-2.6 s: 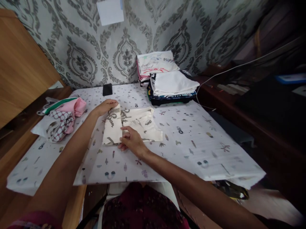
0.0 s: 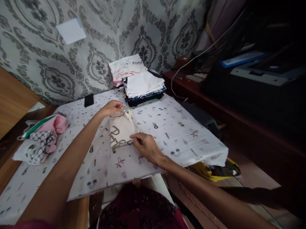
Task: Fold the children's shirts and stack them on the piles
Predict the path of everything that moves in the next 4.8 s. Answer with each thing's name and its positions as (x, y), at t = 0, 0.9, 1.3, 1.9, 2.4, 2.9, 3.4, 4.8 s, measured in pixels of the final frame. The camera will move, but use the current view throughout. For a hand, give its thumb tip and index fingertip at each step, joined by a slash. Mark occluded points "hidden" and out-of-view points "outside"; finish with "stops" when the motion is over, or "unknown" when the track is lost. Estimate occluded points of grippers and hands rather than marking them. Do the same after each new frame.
cream shirt with lettering: (122, 129) (124, 127) (126, 128) (122, 128) (122, 130) (111, 134) (140, 76) (141, 82)
left hand: (121, 110)/(124, 109) (121, 108)/(122, 105) (131, 127)/(129, 119) (135, 153)/(136, 137) (113, 141)/(111, 132) (98, 133)/(96, 129) (122, 76)/(119, 72) (124, 79)/(126, 80)
right hand: (135, 140)/(128, 138) (135, 134)/(132, 133) (113, 118)/(114, 120) (115, 117)/(112, 115) (119, 117)/(121, 113) (126, 119)/(128, 120) (156, 69)/(157, 70) (139, 79)/(143, 73)

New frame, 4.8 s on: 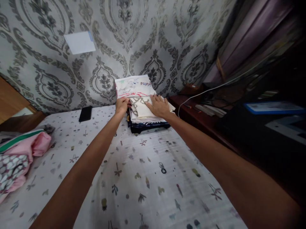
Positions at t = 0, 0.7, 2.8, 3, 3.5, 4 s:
pink polo shirt: (30, 148) (30, 148) (112, 174) (111, 173) (99, 166) (95, 173)
left hand: (129, 100)/(130, 101) (84, 150)/(87, 150) (76, 171)/(80, 162) (103, 204)/(107, 188) (17, 167)/(29, 161) (37, 174)/(38, 173)
right hand: (146, 102)/(150, 96) (113, 177)/(107, 167) (118, 193)/(118, 166) (117, 191)/(121, 162) (127, 179)/(125, 157) (132, 161)/(133, 149)

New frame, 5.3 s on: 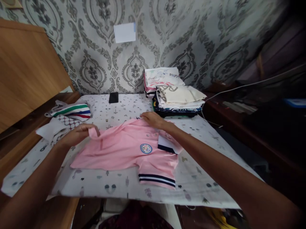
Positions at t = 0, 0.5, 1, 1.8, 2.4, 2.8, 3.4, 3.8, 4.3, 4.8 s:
pink polo shirt: (131, 148) (131, 150) (128, 140) (127, 142) (123, 137) (122, 141) (124, 144) (126, 146) (124, 142) (124, 142)
left hand: (97, 134)/(96, 138) (92, 161)/(85, 169) (91, 115)/(92, 113) (89, 120)/(92, 117) (80, 144)/(79, 144) (72, 160)/(71, 159) (91, 163)/(94, 159) (153, 189)/(156, 190) (166, 141)/(170, 140) (169, 135)/(171, 135)
right hand: (144, 117)/(140, 119) (138, 131)/(138, 131) (142, 104)/(141, 102) (138, 107)/(134, 99) (154, 167)/(146, 158) (163, 180)/(150, 177) (156, 198)/(153, 203) (168, 162)/(169, 165) (178, 158)/(178, 163) (176, 145)/(174, 136)

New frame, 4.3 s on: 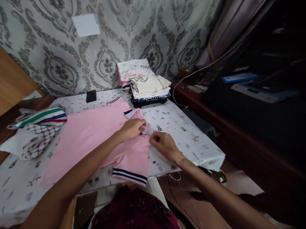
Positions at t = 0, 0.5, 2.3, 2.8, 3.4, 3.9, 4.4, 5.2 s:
pink polo shirt: (103, 137) (103, 136) (108, 141) (104, 141) (107, 143) (107, 140) (102, 142) (101, 141)
left hand: (142, 128)/(145, 126) (143, 122)/(145, 122) (77, 113)/(77, 114) (70, 130)/(73, 130) (64, 124)/(67, 124) (60, 159)/(62, 160) (57, 145)/(62, 143) (50, 166)/(54, 163)
right hand: (152, 140)/(152, 143) (149, 129)/(148, 122) unknown

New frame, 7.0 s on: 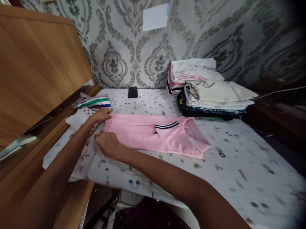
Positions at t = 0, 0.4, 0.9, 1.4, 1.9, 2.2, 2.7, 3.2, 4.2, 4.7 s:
pink polo shirt: (151, 133) (160, 134) (164, 133) (164, 134) (163, 135) (164, 135) (162, 134) (176, 135) (175, 136) (182, 136)
left hand: (110, 117)/(109, 116) (127, 105)/(127, 104) (142, 112)/(142, 112) (133, 122)/(133, 117) (148, 122)/(151, 118) (152, 115)/(152, 112) (132, 117)/(130, 116) (146, 104)/(146, 100) (170, 114)/(169, 109) (177, 147)/(168, 128)
right hand: (101, 140)/(98, 139) (133, 137)/(125, 135) (156, 147)/(147, 143) (144, 128)/(143, 120) (134, 137)/(139, 126) (135, 137)/(139, 126) (129, 144)/(126, 143) (158, 144)/(147, 139) (157, 163)/(154, 148) (196, 132)/(187, 131)

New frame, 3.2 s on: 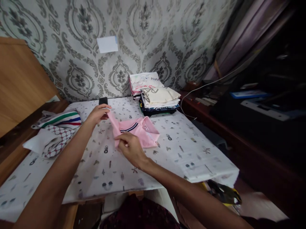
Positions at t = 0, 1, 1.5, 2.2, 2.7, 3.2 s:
pink polo shirt: (136, 132) (139, 133) (141, 132) (140, 136) (157, 114) (151, 75)
left hand: (111, 112)/(111, 109) (134, 117)/(134, 113) (138, 141)/(131, 128) (133, 142)/(129, 141) (144, 107)/(135, 108) (140, 67)/(138, 61)
right hand: (120, 142)/(112, 141) (125, 159)/(122, 147) (148, 127)/(144, 127) (137, 124)/(137, 122) (169, 106)/(174, 106) (161, 71)/(163, 65)

